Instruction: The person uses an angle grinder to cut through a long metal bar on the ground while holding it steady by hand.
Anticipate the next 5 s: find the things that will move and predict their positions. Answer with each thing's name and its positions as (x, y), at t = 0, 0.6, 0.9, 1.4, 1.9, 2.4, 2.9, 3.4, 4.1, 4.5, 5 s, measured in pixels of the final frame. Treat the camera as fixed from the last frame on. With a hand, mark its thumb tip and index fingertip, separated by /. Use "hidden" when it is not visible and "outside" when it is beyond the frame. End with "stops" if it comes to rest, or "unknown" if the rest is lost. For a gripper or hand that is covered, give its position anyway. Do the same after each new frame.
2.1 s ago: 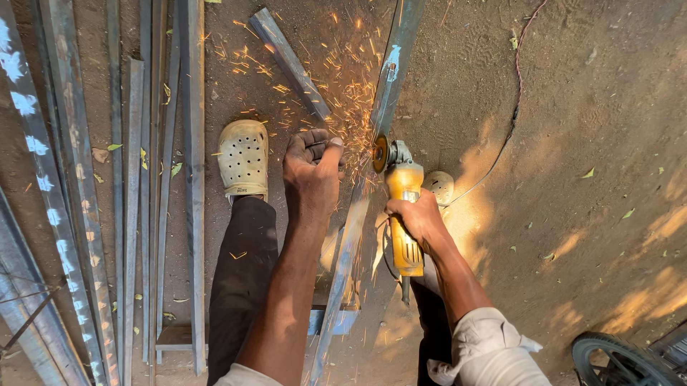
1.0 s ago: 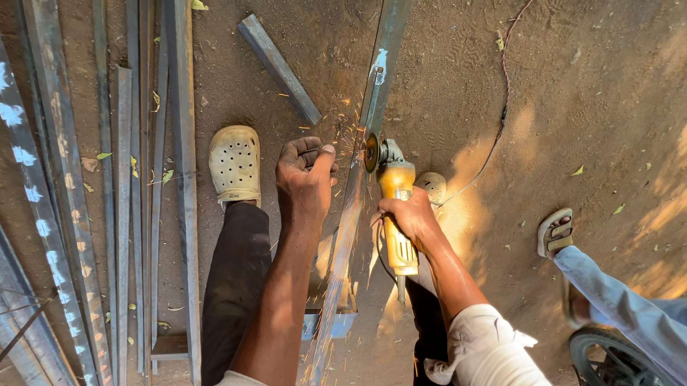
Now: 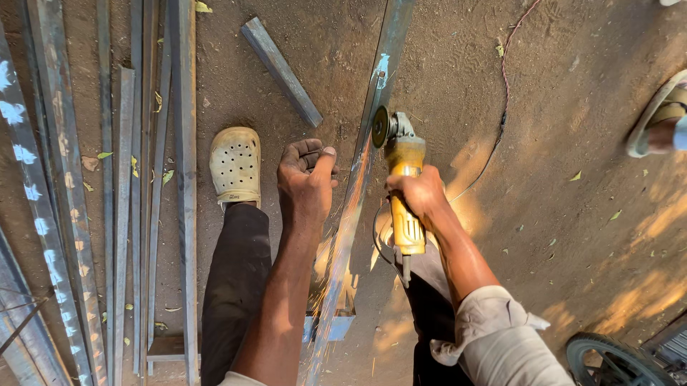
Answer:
yellow angle grinder: (405, 179) (402, 184) (413, 148) (407, 170) (397, 209) (397, 208) (403, 181) (414, 142) (412, 145) (404, 180) (397, 205)
right hand: (392, 183)/(394, 184) (385, 189)/(389, 186) (396, 155)/(401, 152) (390, 175)/(393, 177) (381, 213)/(386, 210) (381, 213)/(385, 210) (386, 188)/(390, 184) (397, 155)/(391, 151) (398, 153)/(402, 150) (388, 185)/(391, 183) (382, 209)/(385, 206)

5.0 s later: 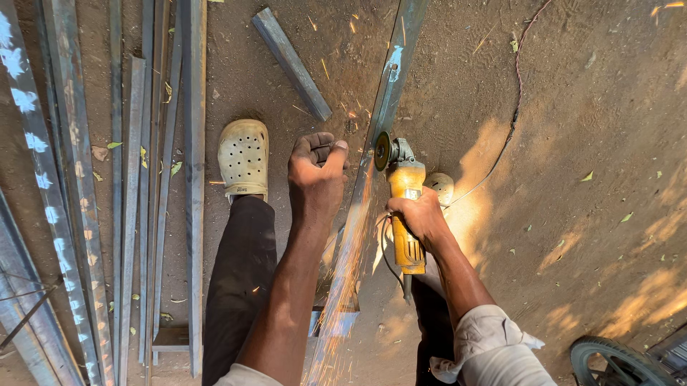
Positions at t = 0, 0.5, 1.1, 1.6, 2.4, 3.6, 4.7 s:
yellow angle grinder: (406, 200) (406, 197) (419, 150) (423, 145) (409, 194) (407, 203) (418, 159)
right hand: (390, 205)/(394, 202) (391, 201)/(395, 198) (406, 158)/(404, 158) (405, 152)/(407, 150) (392, 200)/(396, 196) (393, 208)/(395, 206) (407, 165)/(408, 172)

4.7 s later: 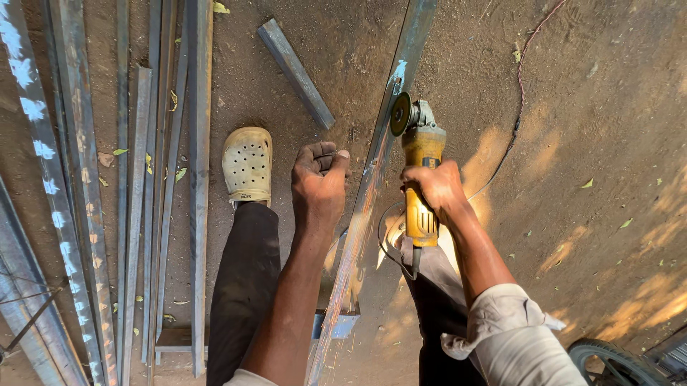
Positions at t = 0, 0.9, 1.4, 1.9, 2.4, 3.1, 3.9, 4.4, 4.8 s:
yellow angle grinder: (421, 169) (420, 174) (408, 210) stops
left hand: (343, 155)/(334, 149) (357, 172)/(346, 167) (419, 249)/(402, 247) (417, 250)/(389, 229) (415, 253)/(389, 234) stops
right hand: (409, 175)/(411, 183) (405, 180)/(408, 185) (395, 213)/(397, 212) stops

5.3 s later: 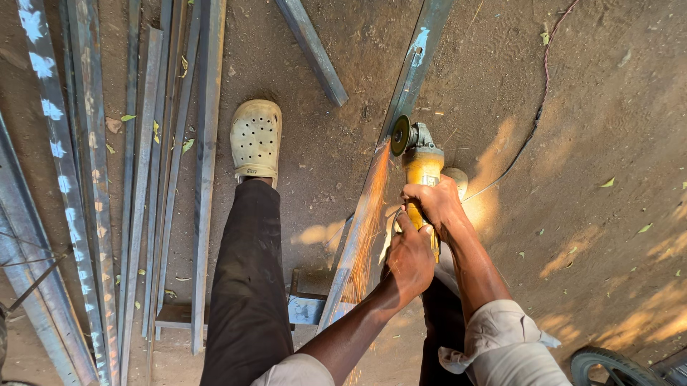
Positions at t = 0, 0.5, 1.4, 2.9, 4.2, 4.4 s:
yellow angle grinder: (422, 189) (421, 188) (423, 185) (432, 161) (440, 140) (432, 158)
left hand: (428, 231)/(399, 214) (425, 236)/(399, 219) (428, 235)/(413, 212) (434, 208)/(409, 188) (341, 120)/(338, 114) (331, 121)/(329, 113)
right hand: (407, 192)/(409, 191) (407, 192)/(410, 191) (406, 188)/(409, 184) (415, 163)/(419, 164) (419, 144)/(422, 143) (413, 160)/(417, 161)

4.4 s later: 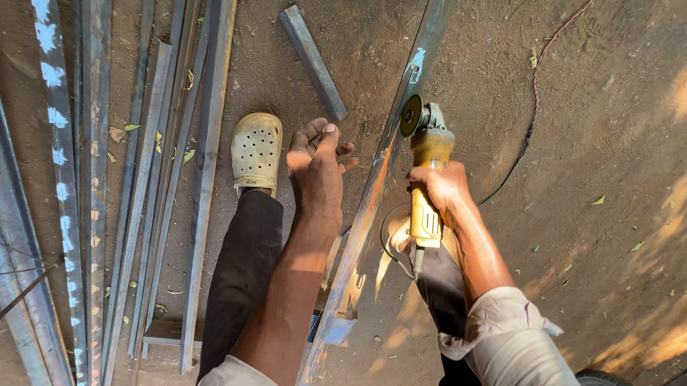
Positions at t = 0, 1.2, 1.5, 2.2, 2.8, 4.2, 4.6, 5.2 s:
yellow angle grinder: (428, 170) (417, 199) (417, 199) (417, 197) (417, 197) (441, 138) (428, 173) (417, 199)
left hand: (332, 130)/(330, 123) (335, 124)/(332, 119) (336, 124)/(332, 120) (338, 124)/(333, 119) (337, 125)/(334, 122) (335, 127)/(333, 122) (338, 128)/(336, 123) (346, 126)/(340, 120)
right hand: (410, 172)/(414, 174) (403, 201)/(408, 197) (403, 200)/(409, 194) (403, 200)/(407, 196) (402, 199)/(408, 195) (428, 134)/(425, 135) (413, 178)/(414, 179) (402, 201)/(406, 198)

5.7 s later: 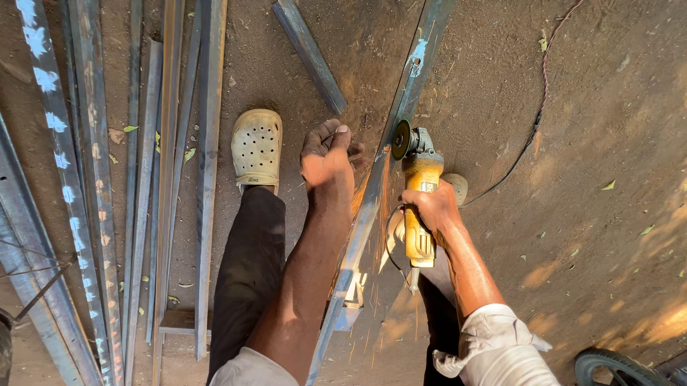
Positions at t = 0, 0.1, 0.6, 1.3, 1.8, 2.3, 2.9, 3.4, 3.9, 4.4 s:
yellow angle grinder: (420, 193) (421, 192) (435, 158) (428, 175) (424, 188) (440, 140) (420, 196) stops
left hand: (343, 126)/(339, 120) (344, 127)/(339, 120) (344, 128)/(340, 123) (338, 131)/(337, 126) (373, 156)/(357, 147) (389, 173)/(374, 161) (422, 230)/(406, 219) (423, 231)/(404, 220) (420, 230)/(408, 223) (420, 232)/(402, 219)
right hand: (405, 195)/(409, 189) (405, 194)/(409, 188) (417, 163)/(421, 165) (414, 180)/(419, 179) (408, 189)/(412, 188) (415, 151)/(413, 140) (403, 199)/(408, 198) stops

